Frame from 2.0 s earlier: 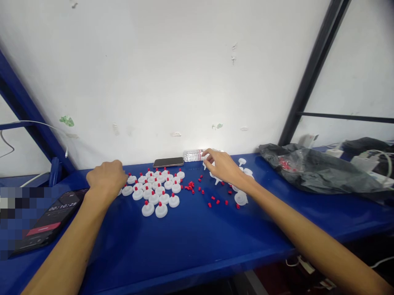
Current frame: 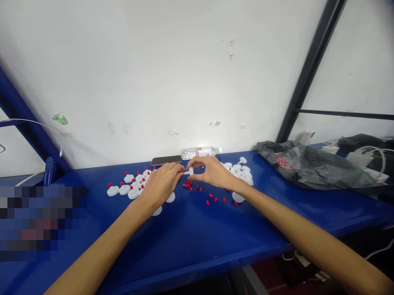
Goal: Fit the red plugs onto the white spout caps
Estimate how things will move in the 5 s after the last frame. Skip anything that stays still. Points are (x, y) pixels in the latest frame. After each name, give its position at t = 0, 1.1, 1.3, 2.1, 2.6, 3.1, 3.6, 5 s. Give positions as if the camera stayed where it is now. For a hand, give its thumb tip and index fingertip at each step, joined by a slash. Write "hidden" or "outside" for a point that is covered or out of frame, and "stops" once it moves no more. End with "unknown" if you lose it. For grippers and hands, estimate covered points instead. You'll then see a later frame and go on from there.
white spout cap: (190, 172) (190, 168) (190, 170) (190, 171) (156, 156) (140, 165) (139, 173) (139, 174)
small red plug: (183, 173) (184, 171) (184, 173) (183, 173) (151, 156) (137, 161) hidden (138, 169)
left hand: (181, 173)/(183, 172) (182, 173)/(182, 176) (182, 173)/(180, 179) (180, 172)/(183, 176) (151, 157)/(153, 155) (135, 163)/(140, 161) (137, 168)/(141, 167) (176, 184)/(178, 184)
right hand: (191, 177)/(188, 170) (189, 176)/(186, 166) (189, 178)/(186, 168) (189, 179)/(185, 167) (194, 156)/(188, 158) (194, 159)/(189, 162) (207, 169)/(211, 169) (210, 183)/(202, 176)

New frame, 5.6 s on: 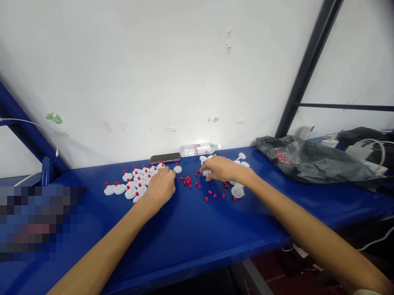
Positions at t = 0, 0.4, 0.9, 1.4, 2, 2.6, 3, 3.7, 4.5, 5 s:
white spout cap: (207, 173) (207, 172) (194, 166) (193, 167) (189, 169) (188, 171) (186, 173) (182, 171) (204, 169) (206, 175)
small red plug: hidden hidden (187, 171) (185, 170) (183, 172) (182, 174) (181, 175) (193, 169) (203, 163) hidden
left hand: (170, 178)/(173, 180) (178, 177)/(180, 179) (186, 174)/(189, 172) (184, 173)/(187, 167) (180, 172)/(181, 178) (170, 176)/(175, 179) (170, 177)/(174, 182) (172, 172)/(174, 178) (181, 181)/(182, 183) (180, 181)/(182, 185)
right hand: (208, 180)/(200, 174) (207, 178)/(201, 171) (191, 171)/(194, 164) (189, 175)/(194, 166) (187, 178)/(193, 168) (184, 182)/(192, 171) (183, 185)/(191, 173) (181, 177)/(187, 170) (200, 168)/(203, 168) (209, 161)/(210, 157)

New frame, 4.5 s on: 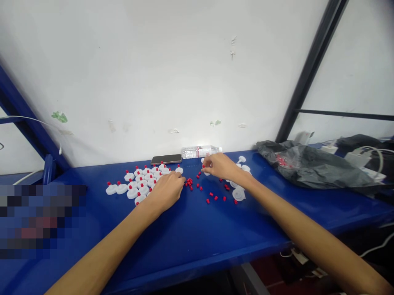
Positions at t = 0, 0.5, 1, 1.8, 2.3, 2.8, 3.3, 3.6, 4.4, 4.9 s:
white spout cap: hidden (212, 161) (211, 162) (194, 162) (193, 165) (191, 168) (190, 169) (191, 168) hidden hidden
left hand: (182, 182)/(183, 185) (182, 182)/(183, 186) (181, 182)/(182, 185) (187, 170)/(188, 169) (186, 167)/(188, 162) (182, 171)/(183, 177) (179, 172)/(183, 178) (184, 168)/(188, 169) (176, 180)/(174, 183) (188, 185)/(186, 184)
right hand: (202, 170)/(205, 170) (211, 164)/(211, 160) (208, 164)/(212, 162) (191, 167)/(190, 152) (191, 165)/(187, 164) (188, 177)/(185, 167) (187, 176)/(180, 167) (188, 170)/(181, 168) (221, 173)/(220, 167) (215, 167)/(218, 165)

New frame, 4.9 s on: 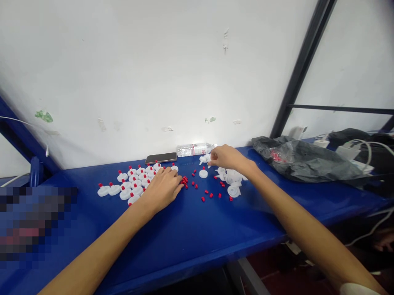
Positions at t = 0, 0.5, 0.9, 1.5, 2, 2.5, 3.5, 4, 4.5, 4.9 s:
white spout cap: (209, 158) (199, 159) (187, 165) (188, 163) (188, 163) (184, 168) (184, 168) (181, 167) (173, 181) hidden
small red plug: hidden hidden (183, 170) (182, 167) (182, 167) (178, 171) (177, 170) (178, 163) (171, 175) hidden
left hand: (183, 184)/(181, 183) (180, 177)/(182, 178) (180, 173)/(185, 171) (179, 169)/(184, 166) (180, 170)/(182, 170) (169, 175)/(177, 178) (168, 176)/(177, 177) (171, 166)/(178, 164) (166, 175)/(175, 177) (181, 176)/(186, 174)
right hand: (211, 164)/(213, 163) (196, 162)/(199, 158) (188, 172)/(185, 165) (189, 169)/(186, 161) (188, 171)/(186, 162) (184, 177)/(182, 166) (181, 176)/(182, 167) (183, 164)/(182, 163) (198, 147)/(196, 152) (202, 154)/(204, 156)

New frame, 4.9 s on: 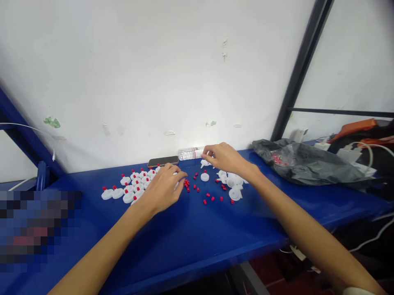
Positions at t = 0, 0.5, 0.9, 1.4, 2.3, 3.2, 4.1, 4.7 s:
white spout cap: hidden (221, 174) (219, 174) (201, 171) (191, 169) (186, 174) (187, 168) (190, 171)
small red plug: hidden hidden hidden (187, 183) (185, 174) (181, 177) (181, 167) (184, 168)
left hand: (183, 180)/(188, 177) (191, 190)/(192, 190) (192, 189)/(190, 192) (186, 185)/(187, 186) (184, 175)/(187, 173) (174, 180)/(175, 188) (179, 171)/(181, 166) (175, 169)/(179, 164)
right hand: (203, 157)/(205, 160) (219, 183)/(219, 175) (216, 181)/(214, 172) (200, 178)/(198, 171) (188, 179)/(185, 163) (183, 187)/(182, 175) (188, 172)/(184, 166) (189, 174)/(188, 167)

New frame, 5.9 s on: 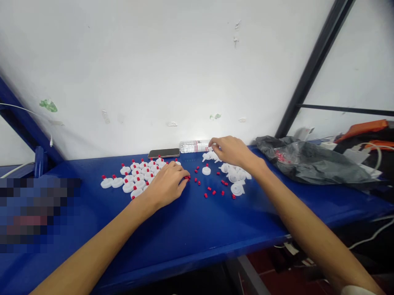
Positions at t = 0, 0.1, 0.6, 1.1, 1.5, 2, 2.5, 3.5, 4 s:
white spout cap: hidden hidden (222, 164) (209, 155) (202, 164) (196, 170) (194, 169) (196, 171) (193, 165)
left hand: (187, 179)/(190, 177) (188, 182)/(191, 179) (187, 182)/(188, 183) (190, 183)/(189, 183) (189, 176)/(188, 177) (186, 174)/(185, 175) (186, 170)/(184, 171) (188, 173)/(191, 169) (181, 168)/(182, 174)
right hand: (215, 147)/(211, 148) (217, 152)/(217, 153) (221, 169)/(222, 164) (207, 158)/(206, 152) (202, 169)/(195, 155) (197, 176)/(187, 158) (195, 176)/(185, 156) (196, 181)/(184, 160) (193, 174)/(193, 164)

